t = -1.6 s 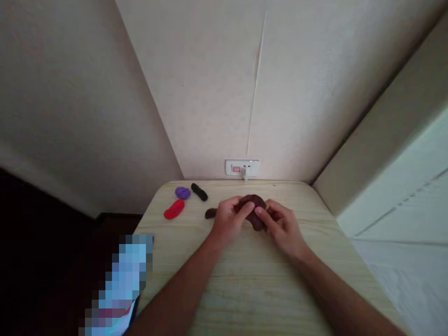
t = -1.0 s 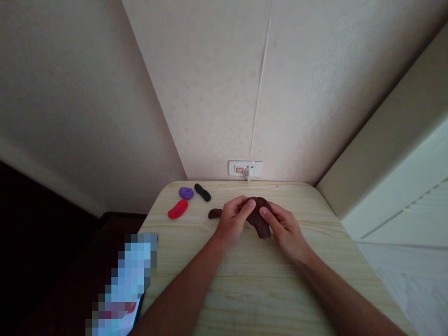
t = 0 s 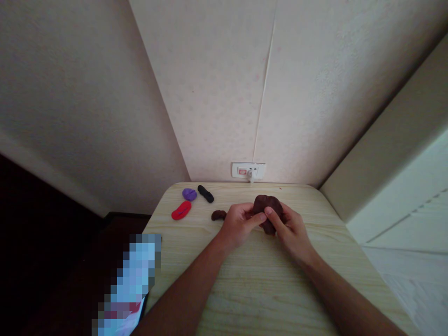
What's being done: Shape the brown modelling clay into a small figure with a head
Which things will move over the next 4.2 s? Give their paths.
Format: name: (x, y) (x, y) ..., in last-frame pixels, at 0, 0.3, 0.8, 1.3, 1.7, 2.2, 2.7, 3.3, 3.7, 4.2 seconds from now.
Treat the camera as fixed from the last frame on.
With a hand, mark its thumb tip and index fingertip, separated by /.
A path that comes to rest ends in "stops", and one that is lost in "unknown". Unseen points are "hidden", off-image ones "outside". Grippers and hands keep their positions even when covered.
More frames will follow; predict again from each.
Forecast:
large lump of brown modelling clay: (268, 211) (268, 213) (263, 210) (264, 202) (264, 201) (264, 203) (259, 195) (263, 195) (266, 197) (265, 200)
left hand: (272, 215)/(269, 218) (269, 211)/(267, 215) (263, 206)/(262, 208) (269, 211)/(261, 216) (265, 208)/(264, 215) (271, 211)/(265, 215) (263, 203)/(257, 209) (266, 209)/(266, 218) (270, 213)/(267, 215) (274, 218)/(269, 220)
right hand: (265, 208)/(262, 213) (266, 208)/(262, 214) (265, 209)/(266, 224) (263, 210)/(266, 217) (271, 204)/(267, 221) (261, 211)/(264, 219) (261, 211)/(262, 213) (268, 205)/(266, 216) (263, 210)/(265, 215) (272, 201)/(269, 220)

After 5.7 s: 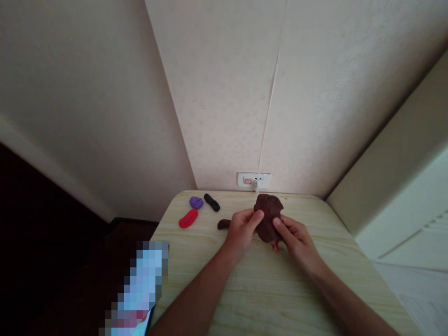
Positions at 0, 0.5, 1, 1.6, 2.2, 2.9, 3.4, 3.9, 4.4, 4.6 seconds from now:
large lump of brown modelling clay: (268, 217) (270, 226) (260, 223) (256, 221) (274, 207) (271, 208) (268, 210) (273, 215) (270, 213) (271, 219)
left hand: (264, 210)/(263, 225) (266, 211)/(264, 225) (254, 208)/(250, 223) (244, 202)/(244, 219) (278, 226)/(272, 210) (275, 224)/(264, 205) (271, 219)/(255, 200) (264, 211)/(258, 200) (264, 213)/(251, 202) (267, 215)/(260, 204)
right hand: (272, 220)/(270, 234) (269, 220)/(271, 227) (253, 243)/(255, 239) (251, 256)/(252, 244) (273, 218)/(272, 221) (276, 216)/(274, 228) (262, 229)/(266, 230) (264, 231)/(271, 239) (261, 231)/(282, 198) (264, 228)/(265, 208)

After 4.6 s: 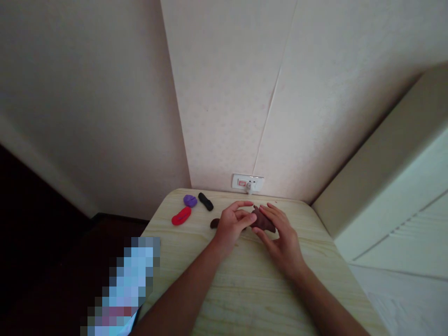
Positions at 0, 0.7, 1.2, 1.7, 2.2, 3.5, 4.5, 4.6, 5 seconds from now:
left hand: (259, 215)/(253, 205) (264, 220)/(259, 215) (260, 220)/(257, 214) (264, 223)/(257, 214) (263, 223)/(260, 215) (266, 224)/(262, 211) (261, 216)/(257, 209) (264, 219)/(259, 211) (260, 215)/(260, 221)
right hand: (256, 227)/(258, 209) (263, 221)/(260, 215) (266, 221)/(263, 209) unknown

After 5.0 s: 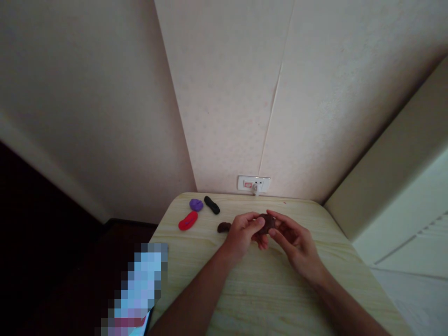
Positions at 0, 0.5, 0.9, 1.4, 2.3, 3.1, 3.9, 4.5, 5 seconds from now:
left hand: (268, 218)/(269, 224) (273, 222)/(265, 203) (271, 221)/(271, 215) (271, 223)/(270, 219) (269, 219)/(268, 217) (271, 221)/(269, 212) (272, 225)/(269, 218) stops
right hand: (270, 229)/(267, 212) (279, 221)/(274, 208) (272, 225)/(269, 214) (271, 226)/(267, 219) (273, 227)/(270, 219) (273, 223)/(271, 209) (276, 220)/(270, 212) (276, 225)/(271, 210) (272, 223)/(267, 217)

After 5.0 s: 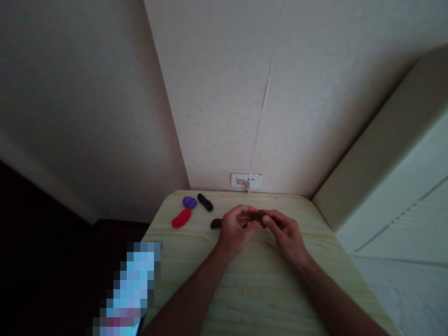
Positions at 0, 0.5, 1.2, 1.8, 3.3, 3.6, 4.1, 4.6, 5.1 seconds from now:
large lump of brown modelling clay: (258, 217) (256, 216) (259, 216) (245, 219) hidden hidden hidden (258, 222) (264, 230)
left hand: (261, 223)/(256, 213) (264, 221)/(257, 212) (263, 220)/(256, 212) (266, 219)/(254, 219) (251, 206)/(244, 230) (240, 200)/(247, 229) (244, 203)/(241, 231) (265, 229)/(265, 214) (270, 229)/(269, 230)
right hand: (262, 217)/(258, 212) (264, 218)/(261, 211) (264, 215)/(259, 224) (266, 213)/(265, 218) (265, 215)/(263, 222) (265, 215)/(262, 222) (264, 215)/(261, 222) (254, 234)/(255, 204) (252, 234)/(251, 211)

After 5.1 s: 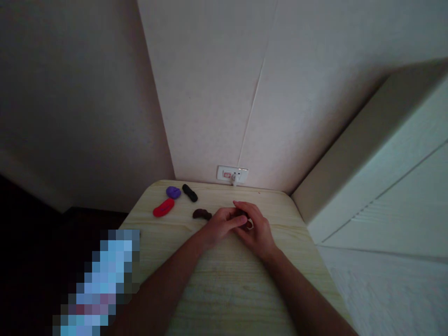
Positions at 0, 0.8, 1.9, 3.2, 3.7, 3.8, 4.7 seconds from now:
large lump of brown modelling clay: (245, 221) (239, 225) hidden (240, 219) (239, 216) (240, 217) (255, 218)
left hand: (250, 220)/(250, 221) (244, 227)/(248, 223) (234, 197)/(226, 218) (243, 212)/(246, 209) (240, 208)/(244, 215) (238, 205)/(243, 216) (240, 208)/(241, 224)
right hand: (234, 225)/(234, 204) (229, 230)/(227, 210) (241, 219)/(239, 204) (232, 224)/(237, 199) (231, 227)/(236, 203) (233, 224)/(236, 207) (245, 214)/(245, 213)

